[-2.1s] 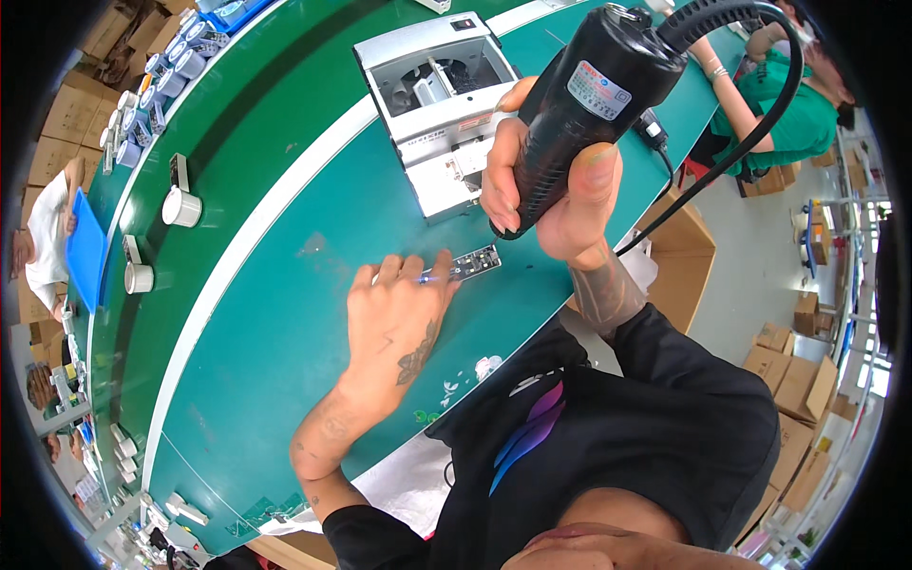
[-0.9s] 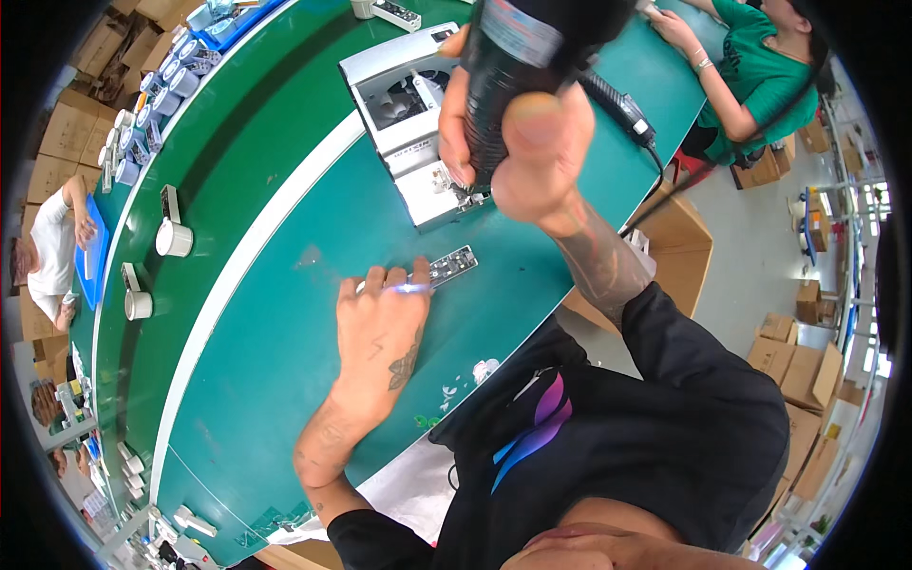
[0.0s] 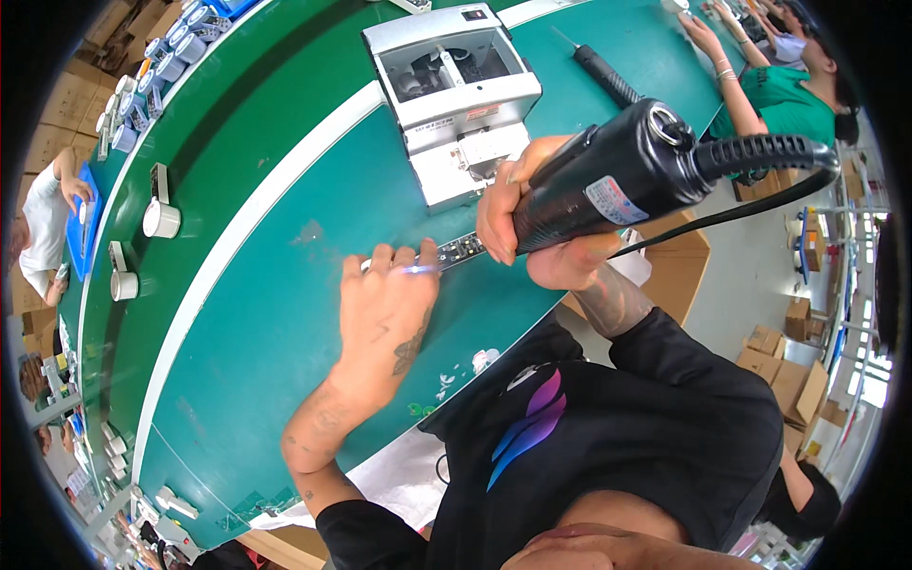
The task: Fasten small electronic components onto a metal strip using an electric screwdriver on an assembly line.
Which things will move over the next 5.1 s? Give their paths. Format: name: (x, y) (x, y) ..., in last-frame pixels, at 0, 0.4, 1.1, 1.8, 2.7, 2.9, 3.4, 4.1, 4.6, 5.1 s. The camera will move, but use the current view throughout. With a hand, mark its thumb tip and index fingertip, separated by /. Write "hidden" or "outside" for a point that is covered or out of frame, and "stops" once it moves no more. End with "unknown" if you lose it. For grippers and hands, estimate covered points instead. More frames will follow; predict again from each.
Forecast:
black corded electric screwdriver: (598, 185) (694, 175) (504, 111) (427, 166) (572, 97) (536, 144) (539, 165) (543, 264) (611, 110) (603, 103)
white handheld fan with circuit board: (433, 261) (445, 262) (430, 281) (423, 292) (448, 277) (438, 284) (436, 284) (412, 276) (209, 172) (181, 168)
left hand: (420, 284)/(424, 247) (429, 283)/(435, 249) (410, 315)/(386, 256) (412, 317)/(390, 294) (432, 306)/(416, 250) (427, 304)/(412, 250) (427, 307)/(413, 249) (432, 307)/(421, 272) (210, 178)/(194, 180) (308, 42)/(315, 8)
right hand: (627, 258)/(509, 165) (759, 254)/(620, 122) (589, 206)/(409, 104) (463, 260)/(361, 176) (624, 161)/(484, 74) (603, 226)/(439, 127) (598, 237)/(435, 152) (474, 327)/(439, 267) (675, 118)/(579, 71) (655, 101)/(564, 67)

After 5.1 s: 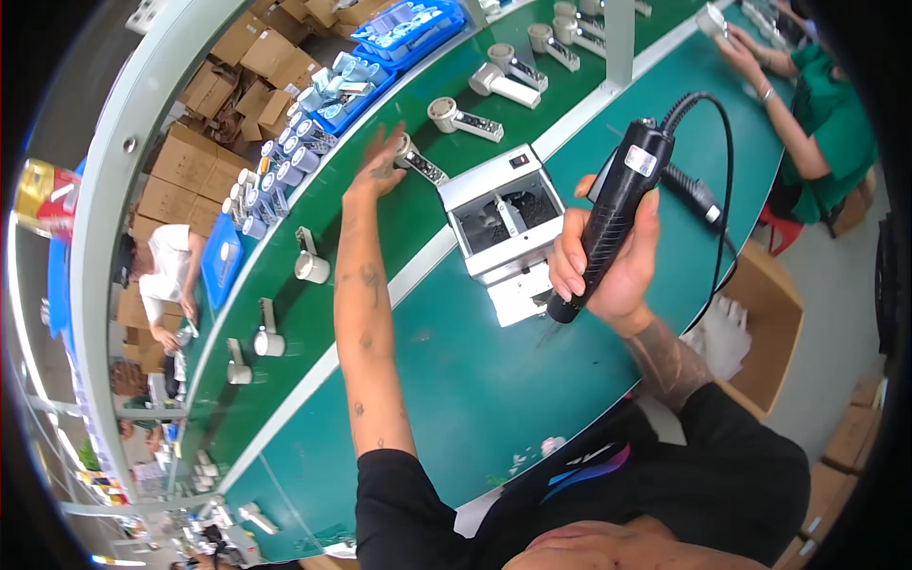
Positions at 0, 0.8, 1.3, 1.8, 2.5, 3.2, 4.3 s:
black corded electric screwdriver: (613, 214) (536, 223) (550, 249) (556, 276) (535, 231) (564, 280) (619, 324)
white handheld fan with circuit board: (413, 158) (490, 372) (490, 366) (490, 367) (491, 369) hidden (495, 368)
left hand: (399, 164)/(397, 133) (483, 391)/(458, 370) (487, 385)/(465, 370) stops
right hand: (662, 193)/(573, 191) (548, 298)/(499, 206) (564, 302)/(506, 232) (559, 334)/(514, 265) (561, 302)/(505, 198) (582, 328)/(520, 260) (675, 357)/(550, 288)

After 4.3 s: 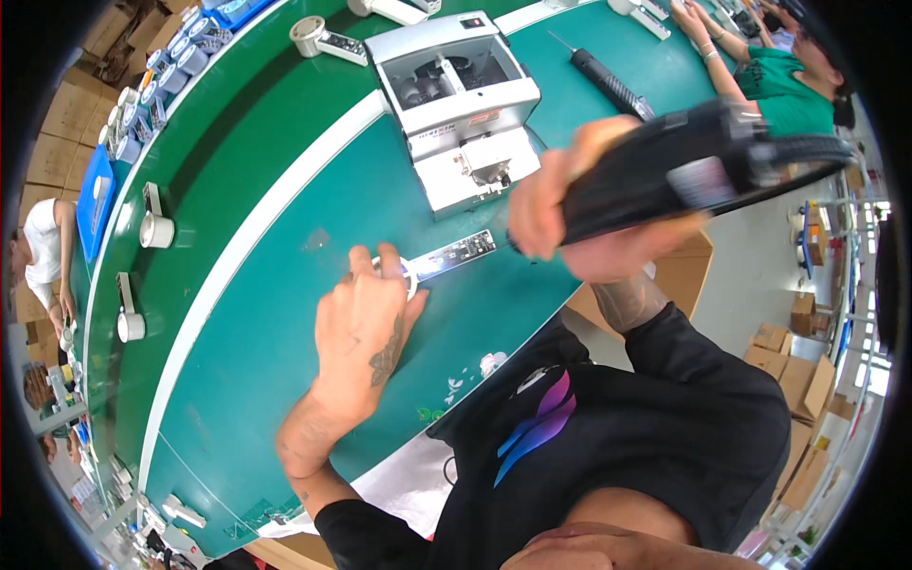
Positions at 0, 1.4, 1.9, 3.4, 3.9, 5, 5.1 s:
black corded electric screwdriver: (648, 178) (557, 72) (612, 114) (555, 70) (473, 120) (448, 147) (450, 160)
white handheld fan with circuit board: (430, 265) (452, 257) (447, 260) (452, 258) (439, 265) (434, 274) (429, 277)
left hand: (412, 296)/(382, 265) (431, 301)/(399, 249) (428, 302)/(396, 247) (431, 298)/(402, 246) (427, 299)/(397, 246) (429, 304)/(406, 260) (429, 304)/(405, 260)
right hand: (719, 217)/(541, 137) (600, 74)/(492, 24) (702, 166)/(514, 76) (645, 1)/(498, 13) (508, 164)/(408, 99) (480, 239)/(386, 160) (530, 235)/(408, 156)

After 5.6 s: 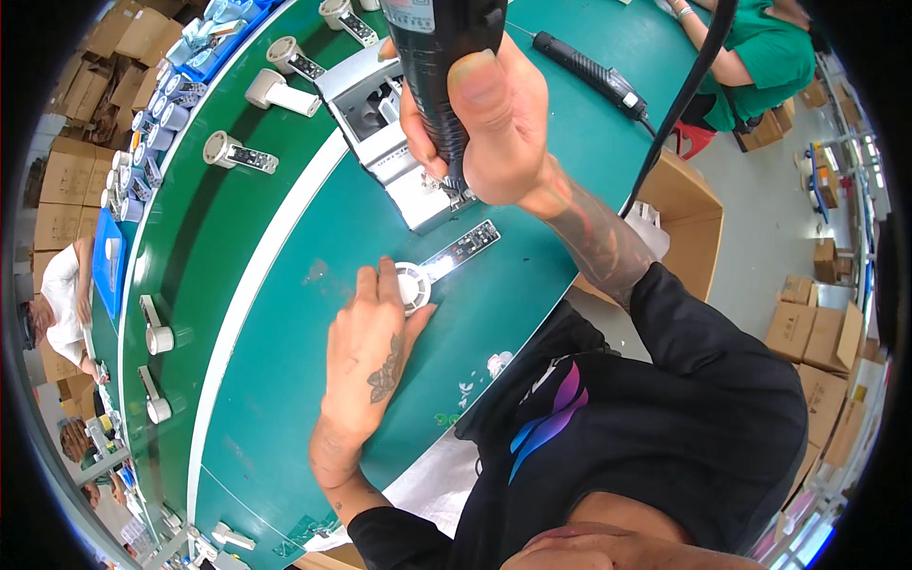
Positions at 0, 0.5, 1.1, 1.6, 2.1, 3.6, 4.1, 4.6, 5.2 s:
black corded electric screwdriver: (439, 50) (398, 148) (458, 216) (547, 112) (541, 97) (505, 124) (502, 135) (564, 140) (520, 113)
white handheld fan with circuit board: (435, 269) (392, 302) (373, 336) (193, 280) hidden (175, 271) stops
white handheld fan with circuit board: (235, 152) (235, 152) (235, 152) (235, 152) (219, 190) (413, 286) stops
left hand: (425, 312)/(390, 270) (423, 314)/(392, 277) (425, 313)/(401, 278) (196, 281)/(190, 290) (217, 199)/(210, 170) (409, 315)/(381, 285) (407, 316)/(378, 289) (409, 315)/(380, 286) (414, 311)/(379, 285)
right hand: (449, 78)/(393, 58) (483, 190)/(344, 170) (449, 297)/(370, 233) (627, 87)/(502, 52) (604, 68)/(498, 66) (558, 161)/(427, 141) (552, 181)/(428, 153) (641, 177)/(465, 159) (579, 162)/(435, 112)

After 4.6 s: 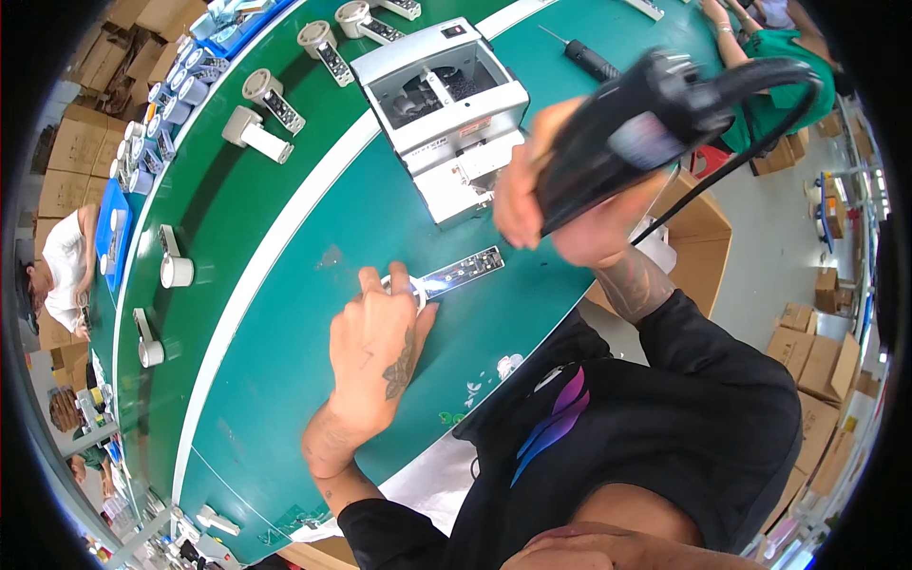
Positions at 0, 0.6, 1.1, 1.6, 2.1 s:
black corded electric screwdriver: (616, 145) (578, 112) (575, 163) (678, 159) (520, 69)
white handheld fan with circuit board: (435, 284) (436, 278) (435, 280) (446, 276) (450, 273)
right hand: (688, 191)/(510, 152) (642, 168)/(482, 101) (623, 221)/(492, 166) (767, 218)/(584, 173) (622, 118)/(461, 74)

